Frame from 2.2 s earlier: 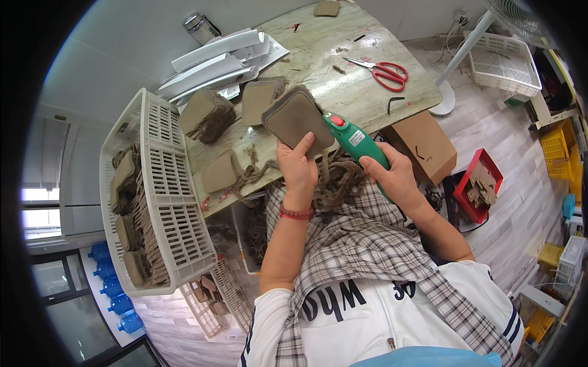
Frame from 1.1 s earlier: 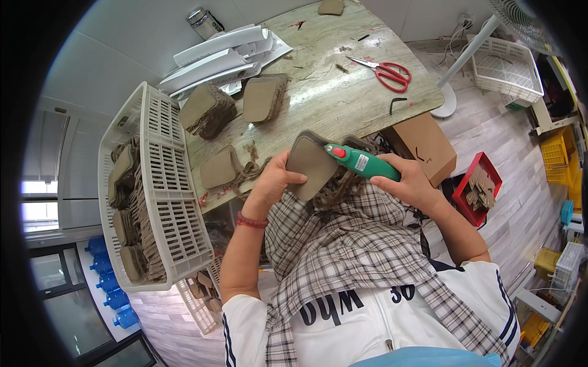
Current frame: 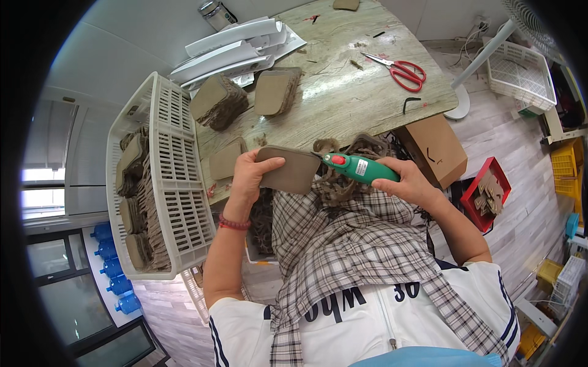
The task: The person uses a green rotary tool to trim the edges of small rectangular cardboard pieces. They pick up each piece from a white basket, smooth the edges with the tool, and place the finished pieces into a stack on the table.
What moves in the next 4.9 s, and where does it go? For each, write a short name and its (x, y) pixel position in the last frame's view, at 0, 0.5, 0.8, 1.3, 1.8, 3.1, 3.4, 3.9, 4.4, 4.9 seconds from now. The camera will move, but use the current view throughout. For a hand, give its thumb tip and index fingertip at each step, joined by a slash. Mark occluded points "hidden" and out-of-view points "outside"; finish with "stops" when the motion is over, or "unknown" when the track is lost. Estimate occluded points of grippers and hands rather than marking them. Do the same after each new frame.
green electric trimming tool: (362, 169) (356, 174) (347, 172) (360, 159) (370, 158) (369, 143) (370, 135) (382, 147) (370, 159) (367, 164)
brown rectangular piece: (288, 170) (300, 180) (305, 188) (221, 164) stops
brown rectangular piece: (273, 92) (273, 92) (273, 92) (273, 92) (275, 90) (302, 108) (315, 118) (312, 140) (322, 163) (304, 176)
left hand: (282, 160)/(282, 154) (299, 170)/(299, 163) (305, 178)/(306, 171) (211, 160)/(203, 155) (274, 102)/(254, 99) (315, 120)/(294, 104) (328, 132)/(311, 112) (312, 154)/(310, 125) (316, 176)/(323, 150) (299, 176)/(298, 162)
right hand: (374, 186)/(371, 171) (368, 191)/(367, 171) (358, 189)/(357, 169) (369, 175)/(367, 165) (376, 174)/(377, 166) (372, 162)/(374, 150) (373, 156)/(376, 146) (391, 168)/(392, 152) (378, 179)/(383, 157) (378, 182)/(378, 169)

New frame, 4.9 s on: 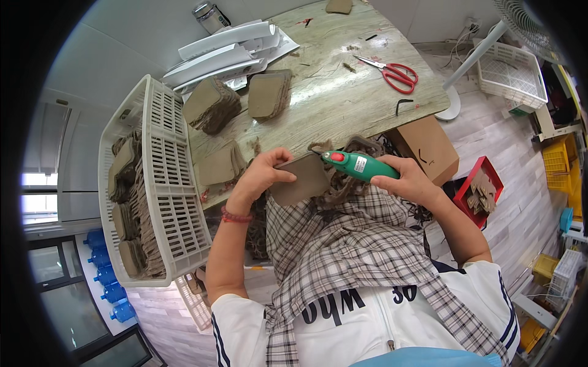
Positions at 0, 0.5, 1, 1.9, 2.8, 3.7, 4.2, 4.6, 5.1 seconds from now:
green electric trimming tool: (362, 166) (356, 176) (343, 171) (331, 175) (361, 158) (357, 147) (360, 140) (366, 134) (373, 158)
brown rectangular piece: (300, 179) (287, 185) (301, 185) (298, 191) (213, 171) stops
brown rectangular piece: (266, 95) (266, 95) (266, 95) (266, 95) (267, 94) (280, 103) (297, 112) (309, 127) (305, 153)
left hand: (294, 179)/(293, 165) (288, 177)/(284, 168) (302, 175)/(296, 155) (297, 181)/(297, 170) (270, 108)/(248, 100) (294, 113)/(274, 103) (314, 124)/(295, 109) (322, 142)/(311, 124) (300, 168)/(300, 136)
right hand: (374, 183)/(372, 170) (370, 191)/(368, 170) (355, 188)/(354, 168) (345, 191)/(344, 171) (367, 172)/(367, 167) (360, 165)/(364, 152) (363, 160)/(367, 148) (371, 154)/(372, 145) (384, 178)/(386, 154)

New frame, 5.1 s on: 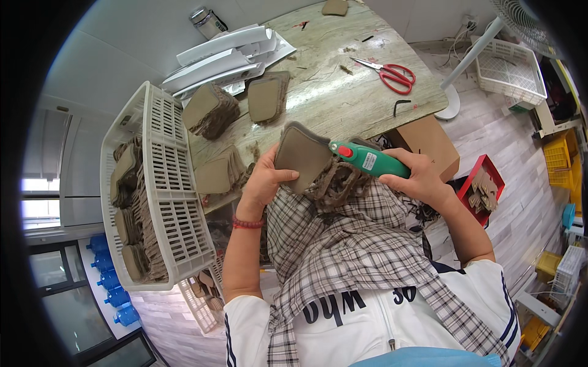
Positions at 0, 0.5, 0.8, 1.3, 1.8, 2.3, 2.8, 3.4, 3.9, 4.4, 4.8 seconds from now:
green electric trimming tool: (371, 161) (354, 161) (359, 169) (354, 171) (348, 180) (338, 171) (342, 182) (349, 163) (367, 163) (359, 151) (354, 150)
brown rectangular piece: (302, 157) (309, 173) (296, 181) (280, 175) (293, 183) (299, 191) (287, 187) (206, 170) stops
brown rectangular piece: (264, 99) (264, 99) (264, 99) (264, 99) (264, 99) (264, 99) (264, 99) (264, 99) (285, 99) (274, 110) (276, 110)
left hand: (299, 172)/(297, 140) (302, 188)/(307, 157) (286, 192)/(294, 170) (267, 166)/(269, 159) (286, 175)/(288, 168) (292, 181)/(295, 175) (282, 177)/(283, 170) (192, 167)/(178, 163) (285, 116)/(267, 105) (279, 123)/(266, 114) (285, 119)/(272, 111)
right hand: (382, 181)/(384, 157) (364, 180)/(366, 164) (369, 183)/(368, 173) (366, 186)/(362, 176) (361, 196)/(360, 176) (350, 187)/(349, 172) (354, 198)/(354, 177) (359, 179)/(359, 170) (372, 179)/(374, 172) (363, 168)/(367, 159) (358, 171)/(364, 157)

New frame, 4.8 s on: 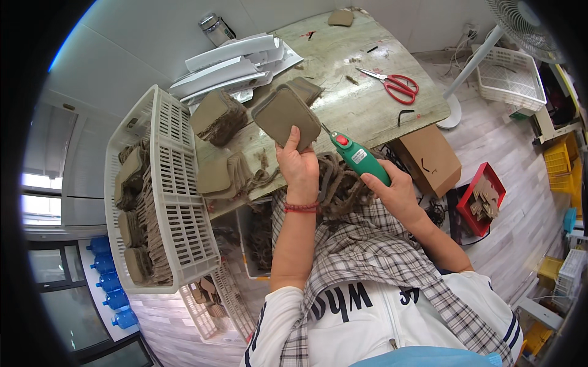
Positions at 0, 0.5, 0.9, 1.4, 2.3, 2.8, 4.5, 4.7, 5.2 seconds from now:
green electric trimming tool: (360, 159) (361, 154) (366, 144) (379, 162) (366, 177) (360, 186) (335, 183) (343, 176) (368, 170)
brown rectangular piece: (286, 118) (302, 124) (318, 135) (309, 154) (309, 188) (295, 187) (300, 199) (229, 181) (212, 176)
brown rectangular piece: (304, 90) (304, 90) (304, 90) (304, 90) (304, 90) (304, 90) (304, 90) (304, 90) (292, 96)
left hand: (293, 127)/(281, 119) (311, 134)/(300, 123) (325, 145)/(315, 132) (304, 165)/(300, 145) (301, 196)/(306, 177) (289, 178)/(288, 171) (292, 187)/(292, 181) (224, 173)/(223, 168) (282, 115)/(268, 105)
right hand: (364, 178)/(369, 166) (364, 172)/(369, 161) (368, 162)/(372, 153) (387, 182)/(390, 163) (378, 192)/(376, 182) (372, 200)/(371, 186) (347, 198)/(346, 180) (354, 192)/(353, 177) (376, 185)/(377, 179)

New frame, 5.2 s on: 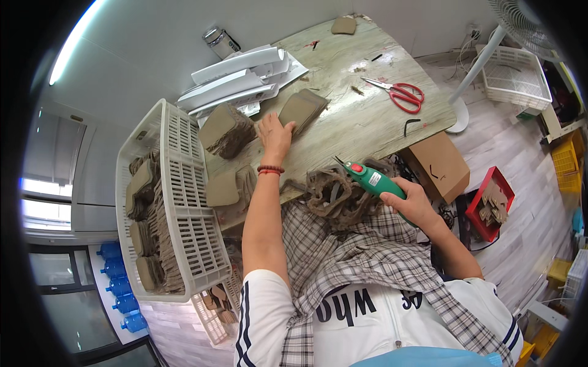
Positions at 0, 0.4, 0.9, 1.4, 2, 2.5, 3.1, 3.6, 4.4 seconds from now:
green electric trimming tool: (376, 182) (375, 179) (370, 174) (372, 171) (380, 164) (386, 184) (374, 187) (371, 195) (359, 199)
brown rectangular piece: (300, 110) (293, 130) (296, 136) (313, 141) (328, 159) (324, 180) (327, 200) (304, 197) (323, 215)
left hand: (291, 126)/(277, 116) (296, 140)/(285, 141) (304, 142)/(289, 134) (322, 149)/(307, 137) (335, 171)/(324, 155) (319, 190)/(319, 168) (320, 209)/(325, 187) (297, 189)/(295, 182) (323, 208)/(324, 198)
right hand: (384, 197)/(385, 190) (382, 193)/(383, 186) (374, 193)/(378, 181) (375, 189)/(379, 178) (384, 184)/(386, 172) (394, 203)/(397, 181) (384, 204)/(384, 190) (383, 209)/(382, 197) (370, 215)/(369, 197)

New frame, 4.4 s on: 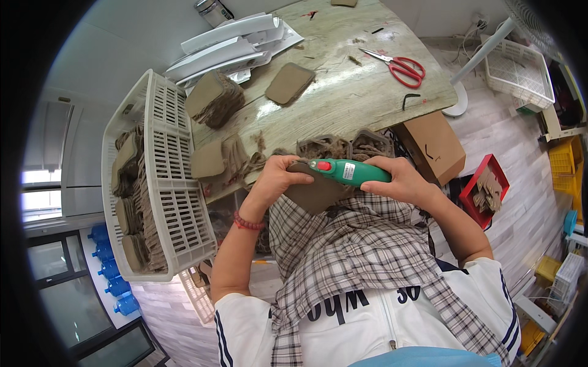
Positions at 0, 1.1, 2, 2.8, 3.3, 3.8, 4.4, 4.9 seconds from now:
green electric trimming tool: (351, 172) (379, 151) (361, 146) (379, 142) (370, 160) (365, 162) (360, 170) (349, 172)
brown rectangular piece: (312, 188) (206, 158) stops
brown rectangular piece: (289, 83) (283, 94) (292, 113) (307, 138) (314, 161) (307, 175) (291, 173) (312, 187)
left hand: (312, 181)/(313, 170) (285, 104)/(273, 103) (306, 122)/(287, 111) (312, 150)/(303, 128) (310, 173)/(309, 145) (298, 180)/(299, 158) (284, 164)/(281, 155) (308, 178)/(308, 167)
right hand: (363, 190)/(362, 170) (382, 166)/(383, 160) (364, 166)/(369, 154) (386, 165)/(388, 149) (379, 182)/(383, 157) (375, 179)/(376, 165) (371, 185)/(370, 169) (362, 189)/(362, 170)

